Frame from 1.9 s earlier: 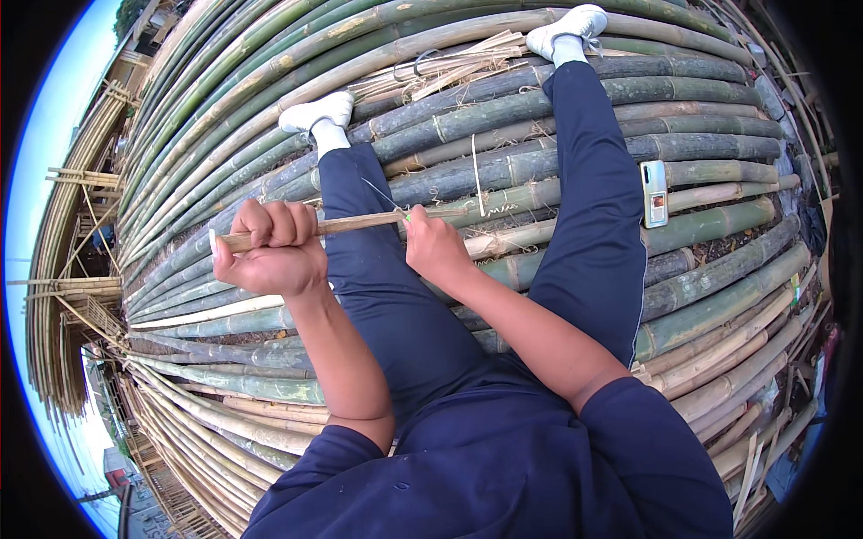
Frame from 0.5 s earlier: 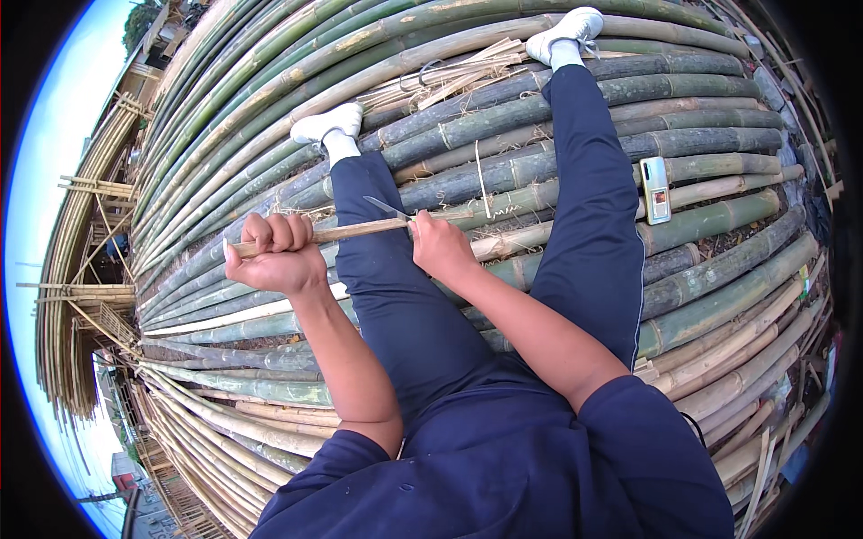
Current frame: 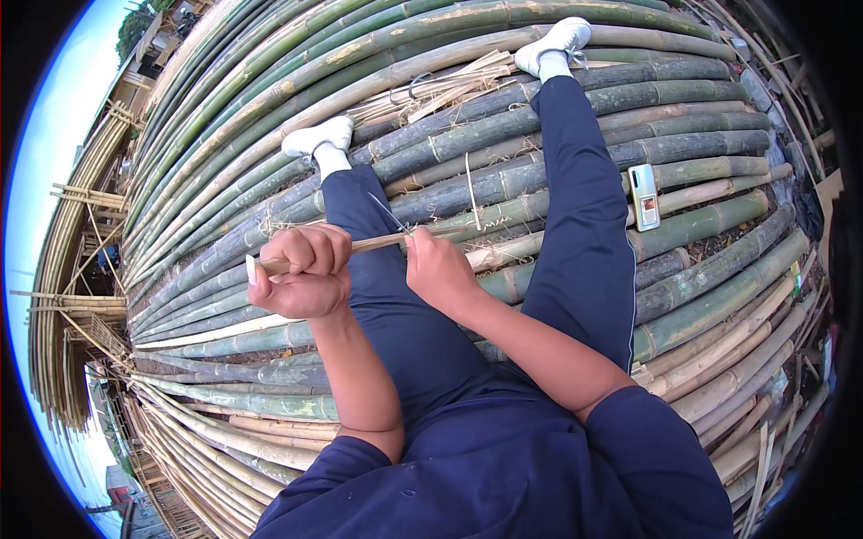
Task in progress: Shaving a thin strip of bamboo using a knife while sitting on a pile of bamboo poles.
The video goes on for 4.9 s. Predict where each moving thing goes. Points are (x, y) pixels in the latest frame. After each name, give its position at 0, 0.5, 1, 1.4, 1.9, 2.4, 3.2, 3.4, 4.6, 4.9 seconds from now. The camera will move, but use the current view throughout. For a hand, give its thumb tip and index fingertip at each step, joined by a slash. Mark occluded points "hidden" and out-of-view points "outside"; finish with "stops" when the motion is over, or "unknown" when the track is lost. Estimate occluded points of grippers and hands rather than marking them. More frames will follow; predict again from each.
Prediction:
thin tapered bamboo strip: (356, 247) (368, 243) (344, 245) (360, 259) (368, 229) (384, 161) (389, 167) (374, 174) (348, 237) (351, 238)
small knife with green handle: (403, 230) (418, 231) (411, 228) (420, 231) (428, 213) (468, 191) (477, 233) (461, 184) (431, 237) (450, 231)
left hand: (243, 266)/(293, 271) (255, 277)/(304, 282) (232, 267)/(275, 271) (251, 280)/(310, 280) (270, 213)/(345, 227) (301, 72)/(346, 105) (306, 85)/(370, 106) (279, 107)/(338, 121) (216, 267)/(259, 256) (225, 271)/(270, 260)
right hand: (417, 238)/(428, 247) (427, 239)/(437, 247) (416, 238)/(428, 238) (426, 241)/(439, 242) (438, 219)/(449, 223) (476, 201)/(478, 200) (476, 236)/(484, 241) (457, 202)/(463, 215) (441, 250)/(444, 242) (464, 252)/(464, 240)

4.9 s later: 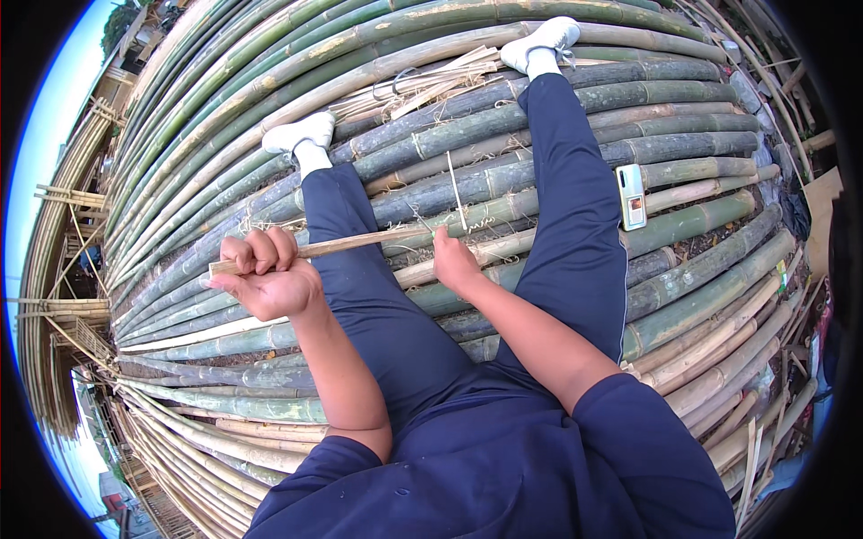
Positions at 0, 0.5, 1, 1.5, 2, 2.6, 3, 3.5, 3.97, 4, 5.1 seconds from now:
thin tapered bamboo strip: (334, 245) (346, 252) (343, 245) (335, 243) (332, 241) (328, 246) (336, 250) (333, 246) (328, 245) (327, 244) (379, 250)
small knife with green handle: (433, 232) (434, 230) (456, 234) (458, 237) (458, 239) (426, 235) (425, 231) (427, 238) (424, 235) (421, 235) hidden
left hand: (203, 284)/(250, 270) (225, 297)/(277, 278) (214, 283)/(265, 267) (205, 275)/(255, 259) (207, 274)/(255, 259) (209, 279)/(257, 264) (210, 291)/(272, 276) (204, 272)/(263, 273) (197, 272)/(252, 268) (197, 272)/(251, 268) (272, 247)/(318, 259)
right hand: (447, 253)/(447, 241) (440, 250)/(445, 240) (462, 255)/(462, 245) (461, 256)/(463, 244) (460, 253)/(463, 245) (441, 249)/(445, 241) (433, 242)/(440, 240) (430, 251)/(436, 252) (426, 241)/(430, 243) (423, 242)/(427, 244) (456, 284)/(455, 282)

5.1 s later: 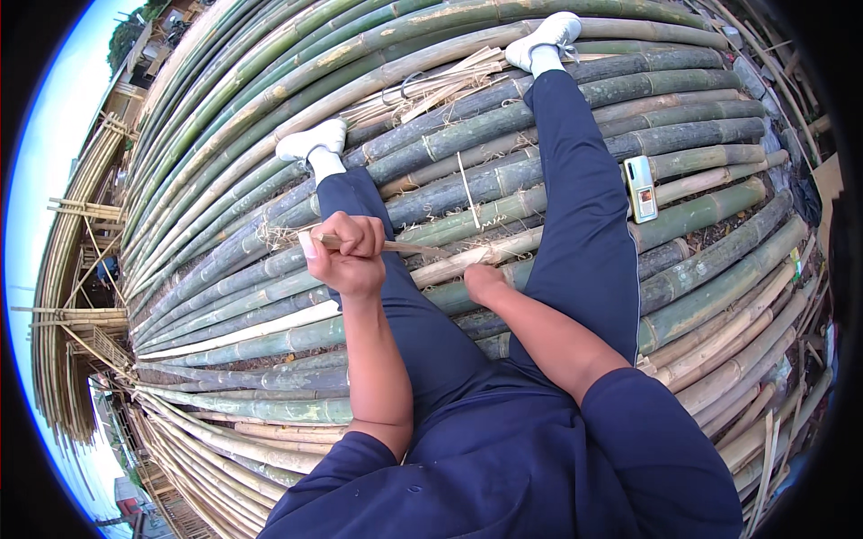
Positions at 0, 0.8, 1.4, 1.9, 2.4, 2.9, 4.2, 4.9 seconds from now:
thin tapered bamboo strip: (388, 247) (373, 245) (374, 241) (364, 244) (354, 251) (354, 243) (344, 241) (342, 241)
small knife with green handle: hidden (479, 234) (470, 216) (383, 240) (415, 229) (421, 227) (424, 231) (422, 236)
left hand: (286, 246)/(331, 257) (309, 282)/(338, 262) (239, 296)/(317, 279) (237, 273)/(300, 280) (223, 285)/(281, 288) (228, 272)/(290, 279) (219, 267)/(278, 271) (223, 265)/(282, 270)
right hand: (469, 282)/(468, 281) (498, 244)/(494, 239) (479, 233)/(479, 229) (391, 252)/(402, 255) (420, 239)/(428, 239) (423, 239)/(431, 240) (427, 237)/(438, 242) (427, 246)/(436, 243)

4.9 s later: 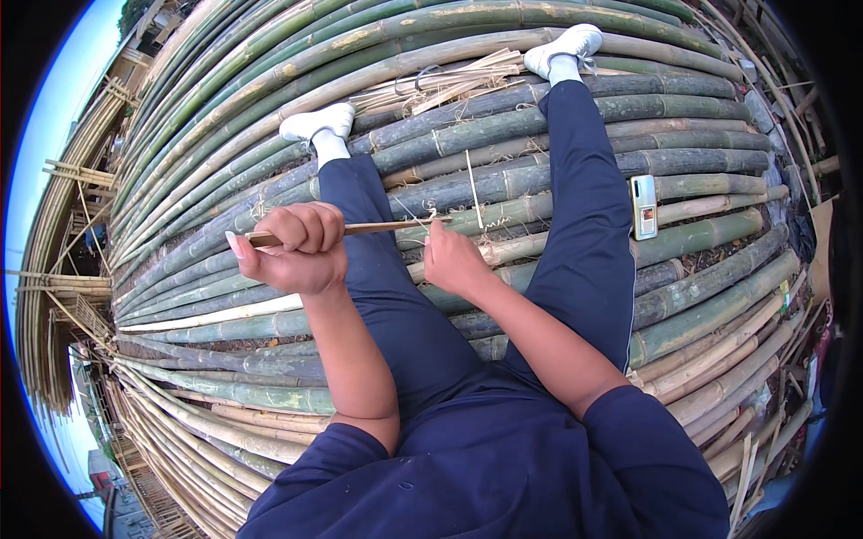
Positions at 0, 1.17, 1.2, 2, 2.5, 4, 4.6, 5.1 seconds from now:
small knife with green handle: (426, 232) (472, 206) (470, 207) (448, 216) (424, 233) (452, 247) stops
left hand: (225, 243)/(288, 253) (223, 271)/(301, 262) (225, 267)/(301, 260) (224, 260)/(297, 253) (243, 224)/(308, 225) (241, 241)/(303, 230) (239, 240)/(302, 227) (225, 246)/(286, 230)
right hand: (431, 242)/(439, 241) (472, 217)/(475, 220) (470, 217)/(472, 221) (451, 230)/(458, 229) (433, 250)/(438, 247) (454, 267)/(455, 257) stops

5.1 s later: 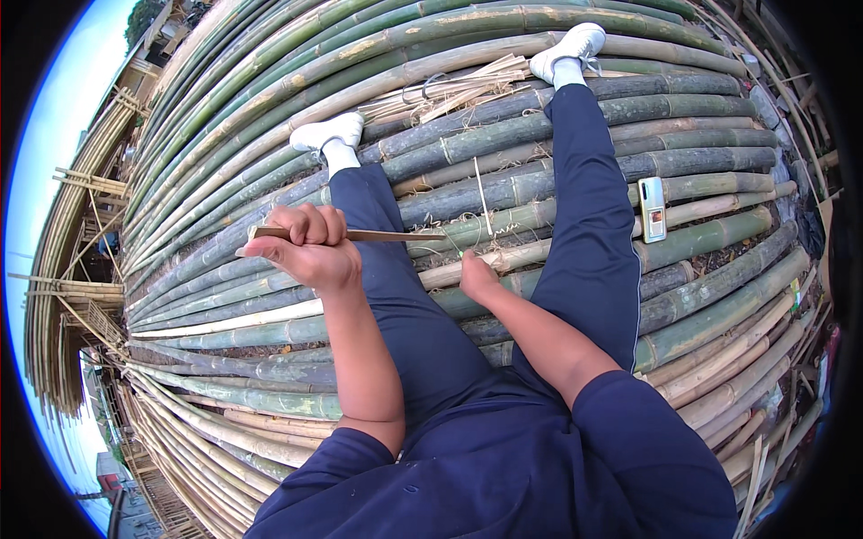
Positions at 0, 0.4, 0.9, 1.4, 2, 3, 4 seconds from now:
thin tapered bamboo strip: (356, 234) (350, 236) (355, 238) (344, 239) (367, 235) (371, 245) (377, 243)
small knife with green handle: (461, 253) (434, 242) (418, 239) (419, 239) (469, 194) (440, 240) (473, 255)
left hand: (236, 255)/(296, 240) (232, 260)/(291, 244) (236, 259)/(297, 247) (236, 261)/(289, 243) (283, 233)/(297, 227) (246, 250)/(304, 264) (251, 251)/(310, 257)
right hand: (465, 270)/(466, 263) (438, 264)/(443, 258) (426, 254)/(433, 254) (426, 250)/(432, 251) (470, 203)/(474, 209) (440, 247)/(445, 251) (470, 264)/(474, 262)

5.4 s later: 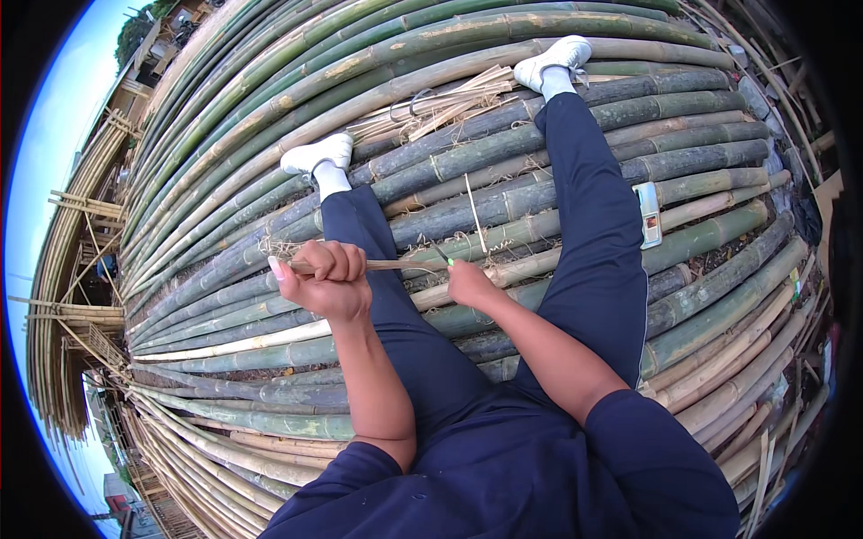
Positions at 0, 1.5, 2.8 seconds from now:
small knife with green handle: (448, 261) (459, 213) (453, 231)
left hand: (269, 259)/(325, 274) (251, 302)/(314, 295) (247, 309)/(307, 295)
right hand: (456, 269)/(462, 272) (464, 222)/(462, 232) (449, 243)/(455, 243)

